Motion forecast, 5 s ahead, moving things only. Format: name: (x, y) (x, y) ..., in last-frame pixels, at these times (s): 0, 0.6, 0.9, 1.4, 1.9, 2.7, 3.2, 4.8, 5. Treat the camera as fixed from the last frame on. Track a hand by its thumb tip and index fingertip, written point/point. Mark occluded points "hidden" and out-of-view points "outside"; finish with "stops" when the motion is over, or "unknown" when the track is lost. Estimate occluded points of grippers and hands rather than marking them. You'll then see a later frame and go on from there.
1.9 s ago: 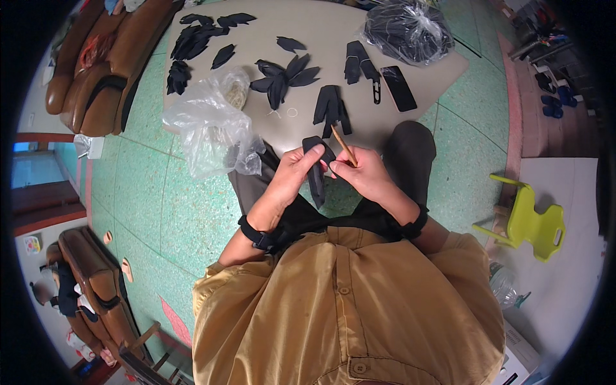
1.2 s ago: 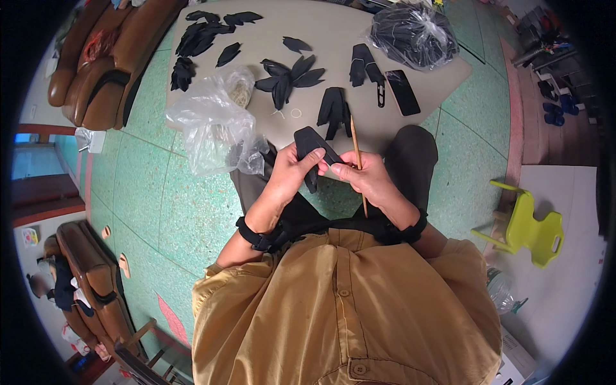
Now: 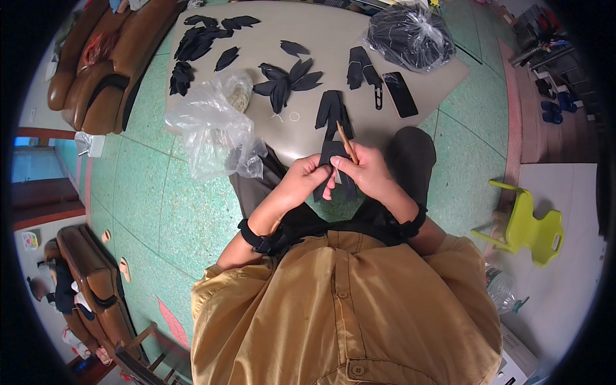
wooden stick: (349, 149) (366, 155) (362, 158) (364, 156) (364, 156) (363, 157) (366, 156) (388, 131) (391, 137)
black V-shaped fabric piece: (334, 157) (345, 147) (343, 146) (348, 144) (349, 143) (352, 141) (356, 140) (364, 129) (364, 129)
left hand: (330, 167)/(335, 173) (325, 166)/(328, 153) (330, 156)/(326, 155) (333, 158)/(328, 160) (335, 156)/(329, 158) (331, 154)/(324, 157) (326, 156)/(323, 151) (279, 107)/(278, 104) (278, 108)/(278, 104)
right hand: (335, 160)/(334, 161) (344, 148)/(342, 152) (343, 149)/(341, 152) (344, 149)/(345, 153) (342, 152)/(343, 156) (341, 153)/(342, 156) (344, 148)/(346, 152) (378, 128)/(377, 125) (382, 128)/(378, 127)

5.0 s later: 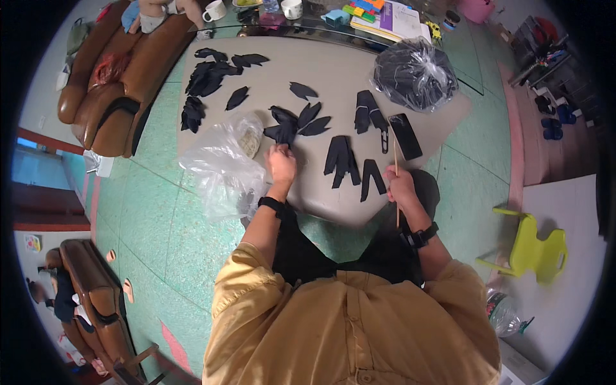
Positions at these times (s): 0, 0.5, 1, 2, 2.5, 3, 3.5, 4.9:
wooden stick: (397, 180) (352, 211) (343, 218) (346, 209) (343, 218) (346, 211) (355, 189) (356, 207)
black V-shaped fabric piece: (286, 136) (348, 226) (332, 218) (333, 211) (338, 207) (340, 204) (342, 217) (343, 221)
left hand: (288, 152)/(288, 147) (334, 220)/(338, 213) (320, 205)/(322, 205) (315, 199)/(320, 199) (320, 195)/(325, 198) (318, 191)/(324, 191) (332, 199)/(334, 199) (334, 203)/(337, 206)
right hand: (388, 171)/(384, 170) (346, 220)/(348, 215) (338, 225)/(347, 217) (346, 213)/(355, 218) (342, 221)/(350, 224) (343, 216)/(353, 218) (345, 200)/(349, 198) (348, 214)/(349, 205)

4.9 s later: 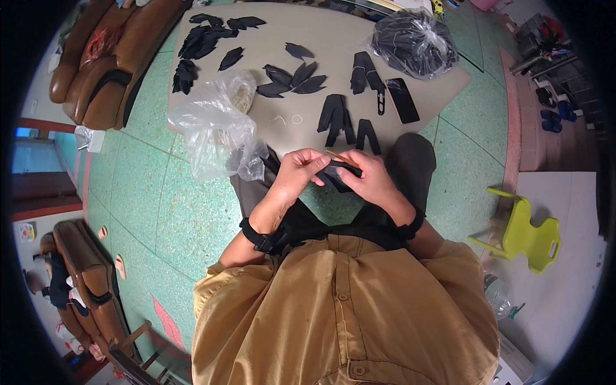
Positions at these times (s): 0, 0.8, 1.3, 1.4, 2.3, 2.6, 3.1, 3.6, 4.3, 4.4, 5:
wooden stick: (350, 163) (348, 155) (368, 181) (370, 169) (385, 156) (379, 167) (374, 165) (367, 159) (347, 162) (346, 169) (344, 152)
black V-shaped fabric piece: (337, 176) (339, 178) (345, 182) (341, 178) (341, 169) (339, 171) (331, 176) (324, 181) (317, 188) (316, 187) (330, 171)
left hand: (327, 158)/(330, 161) (330, 157)/(331, 161) (323, 172)/(325, 172) (320, 172)/(322, 171) (318, 162)/(320, 157) (319, 162)/(321, 154) (321, 165)/(321, 161) (323, 166)/(322, 161) (332, 175)/(330, 173) (333, 177)/(329, 174) (326, 162)/(327, 153)
right hand: (342, 169)/(343, 160) (342, 161)/(341, 155) (356, 169)/(358, 153) (354, 167)/(362, 151) (357, 160)/(363, 154) (357, 163)/(363, 160) (353, 164)/(358, 162) (344, 168)/(350, 168) (339, 171)/(344, 171) (338, 176)/(343, 177) (334, 159)/(344, 161)

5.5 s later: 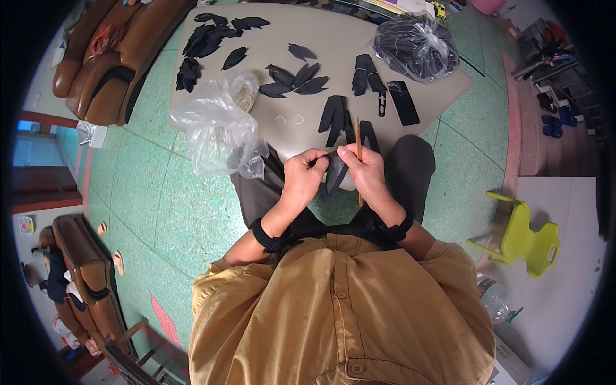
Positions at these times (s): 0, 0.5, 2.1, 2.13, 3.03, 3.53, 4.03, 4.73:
wooden stick: (360, 159) (368, 162) (364, 159) (363, 159) (367, 162) (356, 173) (353, 170) (372, 157)
black V-shaped fabric piece: (334, 170) (335, 169) (332, 176) (332, 177) (337, 177) (334, 184) (331, 183) (345, 173)
left hand: (325, 160)/(326, 154) (321, 169)/(327, 157) (324, 165)/(321, 161) (324, 165)/(320, 161) (324, 171)/(323, 158) (323, 168)/(318, 160) (314, 158)/(309, 158) (318, 173)/(320, 174)
right hand: (340, 150)/(341, 158) (351, 152)/(346, 155) (344, 159)/(341, 160) (344, 159)/(341, 160) (351, 172)/(354, 171) (339, 173)/(341, 167) (336, 168)/(337, 165) (350, 157)/(352, 158)

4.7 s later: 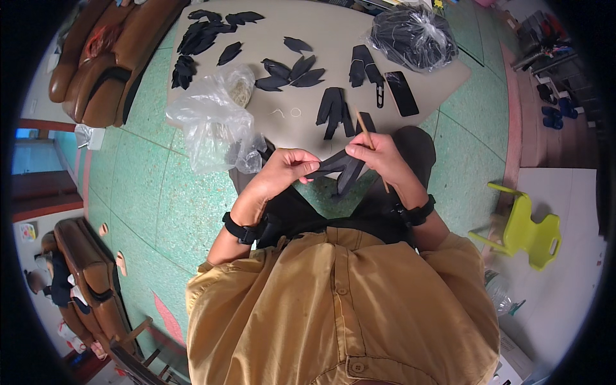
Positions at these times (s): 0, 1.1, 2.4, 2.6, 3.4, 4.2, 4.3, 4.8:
wooden stick: (372, 148) (354, 140) (348, 154) (354, 153) (357, 150) (352, 148) (351, 149) (353, 153)
black V-shaped fabric piece: (345, 166) (315, 156) (317, 154) (322, 148) (327, 151) (328, 151) (328, 151) (323, 159)
left hand: (317, 166)/(319, 166) (308, 145)/(319, 152) (314, 160)/(311, 153) (321, 159)/(315, 155) (322, 160)/(319, 162) (321, 157)/(316, 161) (321, 159)/(315, 162) (323, 162)/(323, 156)
right hand: (349, 149)/(351, 150) (329, 149)/(327, 145) (324, 155)/(328, 155) (329, 150)/(333, 150) (331, 159)/(337, 158) (329, 157)/(337, 159) (330, 157)/(338, 160) (330, 152)/(329, 154)

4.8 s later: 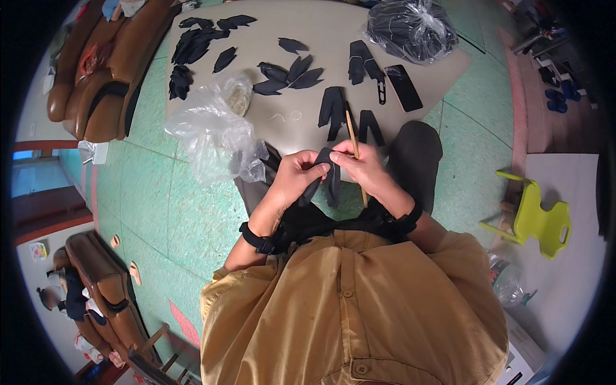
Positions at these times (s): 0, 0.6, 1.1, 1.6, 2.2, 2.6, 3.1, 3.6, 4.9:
wooden stick: (357, 156) (355, 166) (359, 157) (356, 160) (355, 166) (352, 165) (358, 175) (360, 165) (361, 166)
black V-shaped fabric piece: (326, 164) (321, 160) (326, 165) (324, 170) (321, 158) (320, 156) (317, 156) (316, 163) (312, 158)
left hand: (326, 167)/(326, 160) (324, 162)/(329, 162) (330, 169)/(332, 168) (331, 176)/(333, 171) (324, 158)/(329, 160) (324, 157)/(329, 159) (320, 156)/(323, 154) (323, 170)/(326, 172) (323, 160)/(325, 165)
right hand: (333, 156)/(333, 158) (333, 171)/(334, 173) (334, 158)/(336, 163) (333, 161)/(334, 165) (335, 171)/(331, 175) (336, 168)/(332, 174) (345, 176)/(340, 183) (339, 170)/(339, 172) (336, 168)/(337, 172)

